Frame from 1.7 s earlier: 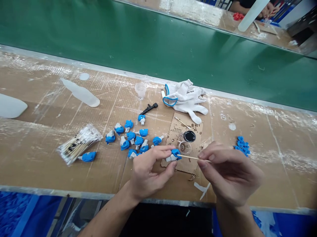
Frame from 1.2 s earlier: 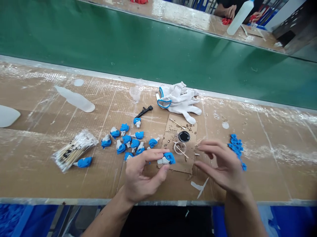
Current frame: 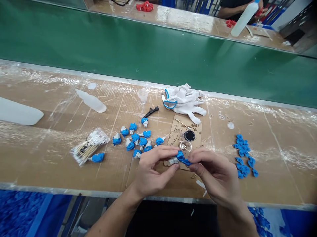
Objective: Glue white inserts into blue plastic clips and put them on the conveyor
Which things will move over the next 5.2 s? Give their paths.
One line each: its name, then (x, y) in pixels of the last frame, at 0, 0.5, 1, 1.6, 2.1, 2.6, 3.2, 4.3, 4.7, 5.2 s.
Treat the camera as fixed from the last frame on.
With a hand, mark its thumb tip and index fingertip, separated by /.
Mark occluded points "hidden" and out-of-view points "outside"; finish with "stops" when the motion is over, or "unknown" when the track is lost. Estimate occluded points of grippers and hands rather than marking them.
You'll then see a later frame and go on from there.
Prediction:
thin wooden glue swab: (187, 148) (187, 148) (187, 148) (187, 148) (187, 148) (187, 148) (187, 148) (195, 150) (192, 150) (190, 151)
blue clip with white insert: (177, 158) (176, 158) (174, 160) (190, 177) hidden hidden hidden hidden hidden hidden
small blue plastic cap: (186, 162) (180, 159) (178, 163) (195, 184) hidden hidden hidden hidden hidden hidden
blue clip with white insert: (160, 141) (160, 141) (160, 141) (160, 141) (160, 141) (161, 142) (155, 131) (179, 150) (179, 150) (176, 148)
left hand: (177, 165)/(181, 154) (179, 165)/(175, 159) (175, 169)/(171, 167) (175, 188)/(186, 169) (155, 151)/(160, 142) (160, 143)/(164, 141) (156, 136)/(154, 129) (176, 152)/(178, 156) (178, 153)/(178, 156) (173, 154)/(173, 154)
right hand: (189, 163)/(189, 164) (183, 162)/(185, 166) (177, 168)/(184, 169) (185, 188)/(183, 169) unknown

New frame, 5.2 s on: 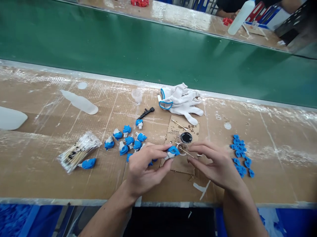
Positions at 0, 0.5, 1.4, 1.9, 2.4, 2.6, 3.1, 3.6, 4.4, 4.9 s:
blue clip with white insert: (172, 153) (171, 152) (171, 160) (177, 174) hidden hidden hidden hidden hidden hidden
small blue plastic cap: hidden hidden (176, 162) (181, 177) hidden hidden hidden hidden hidden hidden
left hand: (169, 158)/(169, 159) (164, 156)/(166, 152) (173, 169)/(170, 166) (175, 180)/(174, 180) (148, 153)/(154, 151) (152, 158)/(159, 157) (153, 150)/(154, 140) (152, 147)/(150, 138) (156, 152)/(153, 140) (144, 144)/(150, 145)
right hand: (193, 158)/(190, 154) (233, 148)/(231, 146) (177, 164)/(178, 164) (169, 182)/(170, 156) unknown

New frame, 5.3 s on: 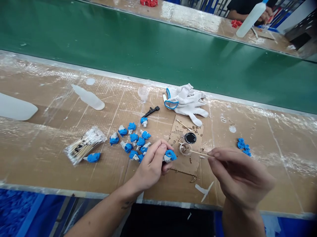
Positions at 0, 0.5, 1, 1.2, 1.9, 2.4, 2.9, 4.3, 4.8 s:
thin wooden glue swab: (199, 153) (183, 160) (195, 151) (188, 154) stops
blue clip with white insert: (169, 156) (172, 157) (170, 157) (170, 155) (170, 150) (176, 150) (179, 156) hidden hidden
small blue plastic cap: hidden hidden hidden hidden hidden (190, 179) (181, 162) hidden hidden
blue clip with white insert: (144, 121) (144, 121) (144, 121) (144, 121) (144, 121) (144, 121) (144, 121) (144, 121) (148, 129)
left hand: (169, 142)/(171, 154) (170, 145)/(172, 156) (171, 144)/(172, 155) (168, 142)/(170, 153) (169, 149)/(170, 144) (178, 156)/(179, 144) (180, 163)/(183, 153) (145, 132)/(145, 122) (144, 128)/(146, 123)
right hand: (208, 157)/(211, 160) (191, 162)/(191, 166) (206, 157)/(205, 158) (199, 161)/(193, 156) (250, 145)/(246, 140) (184, 183)/(194, 186) (182, 160)/(182, 166) unknown

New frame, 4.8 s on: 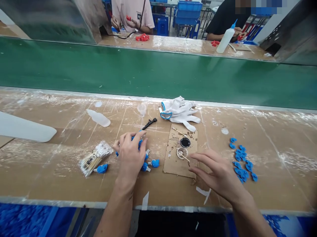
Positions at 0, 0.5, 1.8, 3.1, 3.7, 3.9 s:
blue clip with white insert: (148, 138) (153, 148) (172, 157) (166, 156) (174, 160) (173, 161)
small blue plastic cap: (233, 140) (233, 140) (233, 140) (234, 140) (194, 165) (194, 170)
left hand: (144, 137)/(146, 133) (155, 152)/(150, 145) (175, 162)/(170, 143) (168, 159)/(166, 146) (177, 167)/(177, 156) (176, 168)/(177, 157)
right hand: (197, 166)/(195, 162) (182, 154)/(181, 157) (187, 153)/(190, 158) (237, 139)/(234, 138) (195, 168)/(187, 163) (193, 173)/(188, 169)

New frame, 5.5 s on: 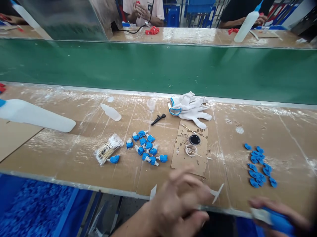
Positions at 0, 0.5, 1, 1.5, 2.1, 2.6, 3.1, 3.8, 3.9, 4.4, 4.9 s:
thin wooden glue swab: (195, 153) (195, 153) (195, 153) (192, 151) (191, 151) (190, 149) (209, 147) (192, 153) stops
blue clip with white insert: hidden hidden (148, 136) (148, 131) (167, 141) (177, 148) (176, 147) (171, 151) (174, 152) (176, 153) (178, 157)
small blue plastic cap: (247, 146) (247, 146) (247, 146) (247, 146) (247, 146) (247, 146) (247, 146) (247, 146) (247, 146) (241, 159) (200, 164)
left hand: (200, 209)/(206, 184) (154, 152)/(156, 147) (152, 143)/(155, 143) (152, 135)/(146, 129) (168, 150)/(169, 135) (181, 160)/(179, 143) (177, 158)/(177, 141) (178, 154)/(176, 145) (179, 156)/(175, 144) (181, 159)/(178, 150) (182, 165)/(180, 153)

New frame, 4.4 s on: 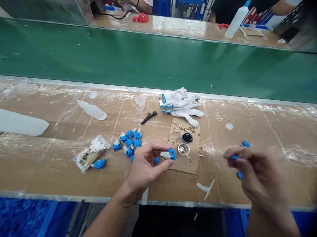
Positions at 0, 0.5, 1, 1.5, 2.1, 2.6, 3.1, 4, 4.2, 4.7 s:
thin wooden glue swab: (186, 153) (186, 153) (186, 153) (186, 153) (186, 153) (186, 153) (186, 153) (184, 149) (190, 147) (185, 149)
blue clip with white insert: (169, 155) (171, 159) (173, 161) (177, 171) (197, 199) hidden hidden hidden hidden hidden
small blue plastic cap: (234, 158) (195, 168) (178, 164) (178, 176) (203, 209) hidden hidden hidden hidden hidden
blue clip with white insert: hidden hidden hidden hidden hidden hidden (144, 145) (159, 136) (165, 141) (172, 148)
left hand: (175, 161)/(171, 151) (175, 167)/(173, 156) (178, 174)/(179, 159) (180, 181)/(182, 174) (191, 207)/(201, 202) (132, 162)/(142, 153) (147, 151)/(144, 137) (164, 140)/(158, 128) (168, 145)/(167, 137) (175, 153)/(172, 144)
right hand: (236, 157)/(238, 159) (189, 169)/(192, 166) (181, 166)/(183, 160) (178, 181)/(178, 155) (202, 213)/(196, 192) unknown

